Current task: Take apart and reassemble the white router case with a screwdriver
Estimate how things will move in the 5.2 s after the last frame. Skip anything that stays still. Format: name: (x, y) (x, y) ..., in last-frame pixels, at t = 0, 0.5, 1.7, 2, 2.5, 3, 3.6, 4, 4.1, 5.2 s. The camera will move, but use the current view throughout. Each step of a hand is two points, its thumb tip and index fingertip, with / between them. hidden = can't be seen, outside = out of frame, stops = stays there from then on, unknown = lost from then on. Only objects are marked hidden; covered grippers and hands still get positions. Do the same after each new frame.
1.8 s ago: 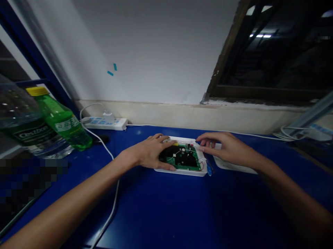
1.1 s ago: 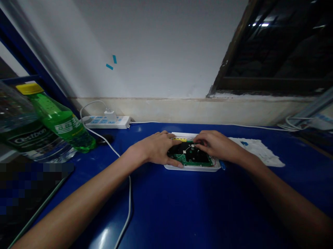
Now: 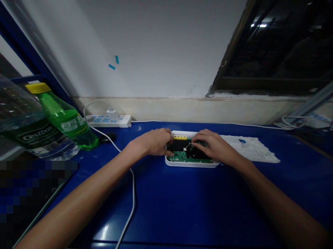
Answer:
blue fiber connector: (220, 162) (220, 162) (220, 162) (220, 162) (220, 162) (220, 162) (220, 162) (220, 162) (220, 162) (213, 166)
left hand: (172, 155)/(172, 145) (181, 154)/(179, 146) (181, 152)/(179, 151) (181, 154)/(178, 150) (179, 150)/(181, 147) (176, 157)/(178, 142) (173, 156)/(179, 139) (173, 155)/(179, 146) stops
right hand: (195, 143)/(191, 144) (194, 150)/(189, 145) (194, 156)/(188, 147) (198, 148)/(194, 142) (202, 145)/(199, 141) (198, 142)/(197, 142) (199, 141)/(198, 144) (200, 142)/(199, 143) (199, 142)/(199, 143) (203, 140)/(196, 135)

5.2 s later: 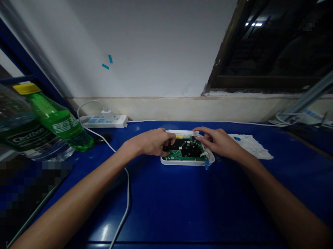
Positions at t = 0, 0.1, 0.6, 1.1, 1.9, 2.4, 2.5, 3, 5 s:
small screwdriver: hidden hidden hidden hidden hidden hidden hidden (209, 141) (214, 155)
blue fiber connector: (207, 164) (201, 161) (201, 161) (200, 161) (201, 169) stops
left hand: (168, 154)/(173, 146) (168, 154)/(173, 146) (174, 159)/(173, 140) (174, 168)/(178, 138) (173, 168)/(178, 138) (173, 169)/(178, 138) (173, 169)/(178, 138) (173, 168)/(178, 138) (170, 168)/(177, 139)
right hand: (198, 139)/(192, 133) (197, 141)/(193, 138) (194, 140)/(193, 141) (194, 140)/(194, 141) (194, 141)/(194, 142) (194, 141)/(194, 142) (196, 139)/(195, 139) (209, 144)/(211, 147) (222, 154)/(230, 161)

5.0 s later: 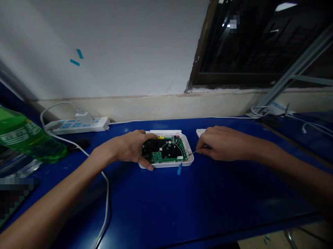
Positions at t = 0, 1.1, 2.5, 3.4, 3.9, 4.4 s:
small screwdriver: (197, 151) (198, 137) hidden hidden hidden hidden
left hand: (153, 171)/(161, 138) (156, 162)/(160, 138) (154, 170)/(162, 140) (151, 160)/(162, 150) (154, 151)/(171, 147) (159, 147)/(168, 149)
right hand: (204, 150)/(211, 156) (196, 138)/(197, 137) (178, 138)/(171, 136) (178, 138)/(173, 136) (179, 138)/(174, 136) (179, 142)/(174, 136)

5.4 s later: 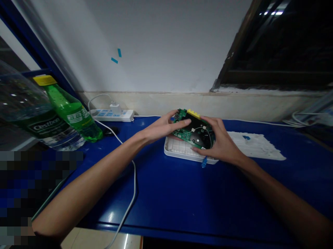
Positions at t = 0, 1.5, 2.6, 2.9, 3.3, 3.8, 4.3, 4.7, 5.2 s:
green circuit board: (193, 130) (195, 136) (189, 136) (189, 139) (190, 141) (190, 142) (189, 143) (189, 144) (191, 145)
blue fiber connector: (204, 162) (214, 164) (212, 165) (212, 166) (214, 167) (216, 169) (211, 169) (211, 170) (212, 168)
left hand: (189, 121)/(189, 115) (178, 132)/(190, 133) (184, 130)/(179, 120) (184, 133)/(178, 124) (183, 134)/(178, 126) (181, 135)/(176, 128) (180, 134)/(175, 127) (180, 135)/(176, 130) (182, 135)/(179, 130)
right hand: (195, 148)/(200, 118) (215, 142)/(199, 133) (207, 134)/(203, 126) (205, 136)/(202, 131) (206, 135)/(202, 133) (205, 136)/(202, 134) (205, 139)/(203, 136) stops

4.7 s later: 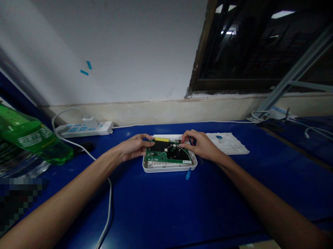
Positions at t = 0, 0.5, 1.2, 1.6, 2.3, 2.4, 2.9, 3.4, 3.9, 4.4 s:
green circuit board: (168, 151) (170, 152) (169, 153) (169, 153) (169, 154) (169, 154) (167, 153) (167, 153) (171, 159) (171, 159)
white router cover: (225, 143) (225, 143) (225, 143) (225, 143) (225, 143) (225, 143) (225, 143) (225, 143) (224, 143) (221, 134)
left hand: (157, 144)/(154, 138) (159, 143)/(158, 138) (153, 163)/(162, 136) (153, 165)/(162, 136) (151, 164)/(162, 139) (152, 165)/(164, 139) (154, 164)/(162, 140) (155, 163)/(161, 140) (180, 175)/(188, 145) (188, 173)/(196, 141)
right hand: (181, 145)/(182, 143) (181, 143)/(181, 142) (182, 142)/(182, 141) (182, 142)/(182, 142) (181, 143)/(182, 142) (181, 143)/(181, 142) (179, 144)/(180, 141) (179, 145)/(180, 141) (213, 133)/(213, 131) (224, 132)/(224, 133)

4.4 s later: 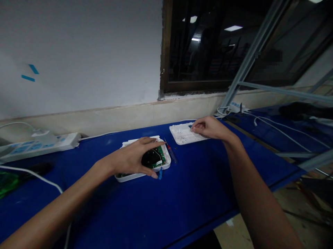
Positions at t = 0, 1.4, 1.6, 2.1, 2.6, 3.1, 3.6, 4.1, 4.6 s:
white router cover: (188, 133) (121, 151) (123, 151) (128, 151) (134, 151) (146, 149) (155, 145) (148, 145) (147, 148)
blue fiber connector: (160, 174) (157, 133) (153, 135) (149, 140) (148, 140) (157, 139) (163, 136) (158, 136) (158, 138)
left hand: (157, 177)/(165, 143) (111, 146)/(112, 132) (112, 147)/(113, 131) (116, 147)/(115, 131) (122, 147)/(121, 132) (133, 146)/(130, 131) (142, 141)/(138, 128) (135, 141)/(136, 130) (134, 142)/(135, 129)
right hand: (191, 130)/(192, 131) (157, 139)/(159, 137) (155, 141)/(156, 137) (153, 141)/(152, 141) (154, 141)/(151, 141) (162, 140)/(160, 140) (168, 137)/(166, 137) (164, 137)/(161, 138) (163, 139)/(160, 139)

